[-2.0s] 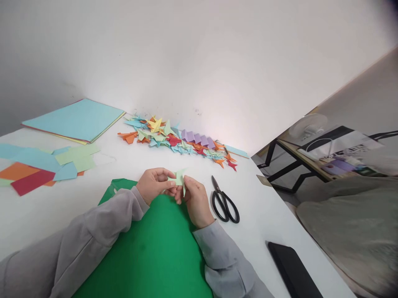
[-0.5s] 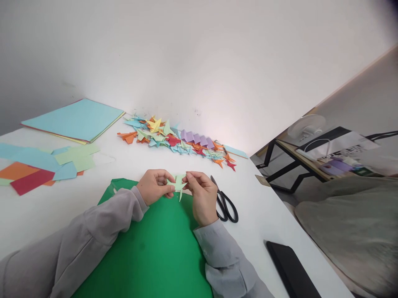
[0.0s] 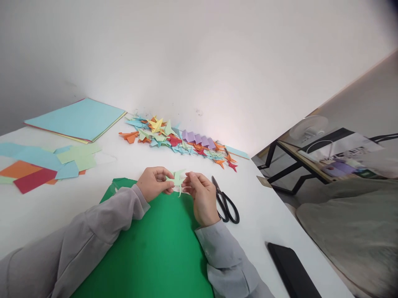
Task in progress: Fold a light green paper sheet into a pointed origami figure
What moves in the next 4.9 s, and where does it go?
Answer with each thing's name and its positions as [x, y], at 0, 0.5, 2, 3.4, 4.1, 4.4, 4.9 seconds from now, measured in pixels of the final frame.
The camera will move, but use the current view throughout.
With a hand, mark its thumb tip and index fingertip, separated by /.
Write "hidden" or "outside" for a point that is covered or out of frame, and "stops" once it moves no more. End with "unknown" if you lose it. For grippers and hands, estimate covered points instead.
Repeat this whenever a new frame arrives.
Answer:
light green origami figure: [178, 179] [175, 179] [174, 170] stops
left hand: [177, 185]/[174, 180] [177, 177]/[171, 177] [178, 181]/[176, 177] [176, 180]/[175, 178] [176, 182]/[166, 177] [177, 179]/[167, 176] [178, 175]/[167, 174]
right hand: [189, 173]/[186, 176] [176, 182]/[177, 182] [178, 182]/[177, 181] [180, 179]/[182, 178] stops

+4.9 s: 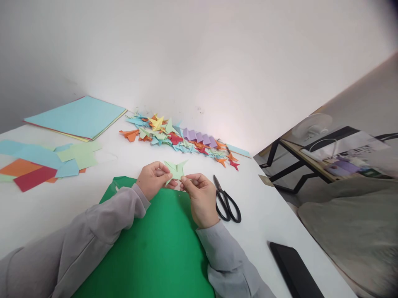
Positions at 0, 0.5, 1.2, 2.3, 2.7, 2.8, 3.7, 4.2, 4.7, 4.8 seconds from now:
left hand: [179, 174]/[168, 172] [180, 180]/[164, 167] [177, 177]/[163, 167] [183, 183]/[169, 170] [184, 183]/[173, 171] [184, 183]/[173, 171] [186, 187]/[174, 173] [185, 183]/[175, 179] [178, 172]/[170, 176] [178, 172]/[170, 176]
right hand: [182, 176]/[186, 178] [179, 178]/[184, 179] [187, 173]/[183, 175] [179, 177]/[176, 194] [187, 172]/[179, 196] [189, 172]/[180, 198] [177, 178]/[177, 197] [182, 175]/[180, 196] [192, 171]/[181, 176] [189, 172]/[181, 177]

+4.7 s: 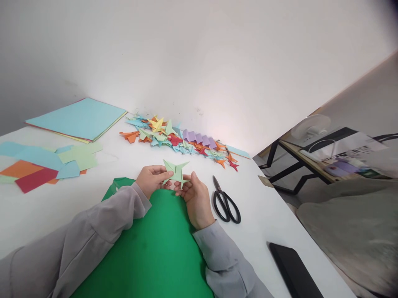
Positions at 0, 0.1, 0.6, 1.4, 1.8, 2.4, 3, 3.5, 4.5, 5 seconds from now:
light green origami figure: [176, 172] [176, 172] [175, 180] [177, 180] [178, 183] [174, 177] [174, 174] [172, 174] stops
left hand: [178, 173]/[170, 177] [178, 173]/[170, 177] [176, 174]/[171, 167] [177, 192]/[182, 170] [178, 188]/[182, 180] [178, 182]/[178, 174] [180, 179]/[176, 179] [180, 178]/[166, 176] [178, 176]/[163, 174] [175, 171]/[163, 172]
right hand: [192, 172]/[181, 177] [189, 173]/[181, 178] [178, 180]/[180, 181] [181, 182]/[183, 178] [185, 177]/[183, 175] [178, 180]/[178, 176] [178, 179]/[176, 181] [174, 182]/[176, 180] [176, 181]/[176, 182] [181, 177]/[177, 194]

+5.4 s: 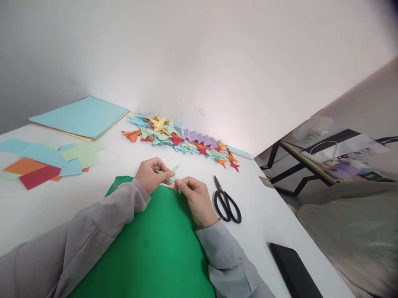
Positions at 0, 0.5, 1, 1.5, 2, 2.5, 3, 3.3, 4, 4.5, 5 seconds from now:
light green origami figure: [173, 175] [173, 176] [175, 177] [173, 180] [170, 187] [168, 188] [178, 178] [180, 178] stops
left hand: [178, 173]/[166, 172] [176, 173]/[165, 173] [180, 178]/[176, 174] [179, 179]/[177, 179] [180, 180]/[177, 180] [179, 178]/[176, 179] [182, 183]/[176, 178] [182, 181]/[176, 178] [181, 174]/[177, 176] [171, 162]/[175, 166] [181, 179]/[175, 175]
right hand: [176, 179]/[176, 189] [178, 178]/[178, 189] [175, 181]/[179, 187] [173, 184]/[175, 188] [171, 189]/[176, 194] [169, 192]/[174, 196] [178, 183]/[181, 188] [179, 183]/[183, 188] [182, 176]/[183, 188] [183, 176]/[185, 188] [184, 174]/[177, 192]

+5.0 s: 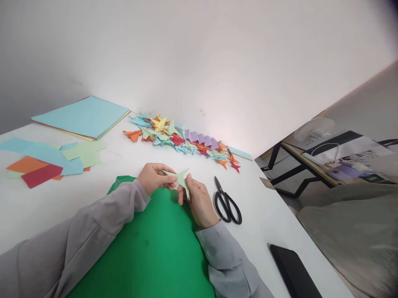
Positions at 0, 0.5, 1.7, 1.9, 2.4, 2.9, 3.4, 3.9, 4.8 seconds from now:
left hand: [182, 179]/[175, 175] [182, 178]/[174, 175] [181, 180]/[172, 176] [183, 183]/[174, 179] [181, 176]/[177, 178] [173, 165]/[177, 168] [181, 185]/[180, 178] [178, 181]/[176, 178] [178, 181]/[178, 179]
right hand: [185, 175]/[178, 192] [186, 175]/[178, 196] [181, 177]/[177, 190] [177, 182]/[177, 190] [179, 180]/[181, 183] [182, 179]/[186, 178] [181, 182]/[185, 176] [182, 182]/[183, 175] [180, 184]/[181, 172]

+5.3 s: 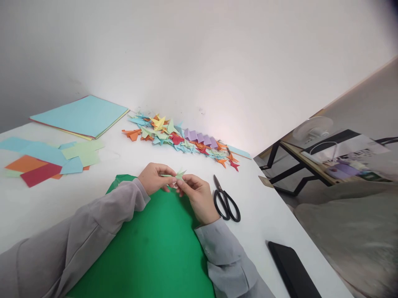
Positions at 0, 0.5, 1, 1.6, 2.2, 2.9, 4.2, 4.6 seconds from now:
right hand: [177, 180]/[177, 181] [179, 181]/[181, 178] [180, 181]/[180, 175] [180, 180]/[180, 175] [181, 182]/[182, 176] [186, 181]/[188, 177] stops

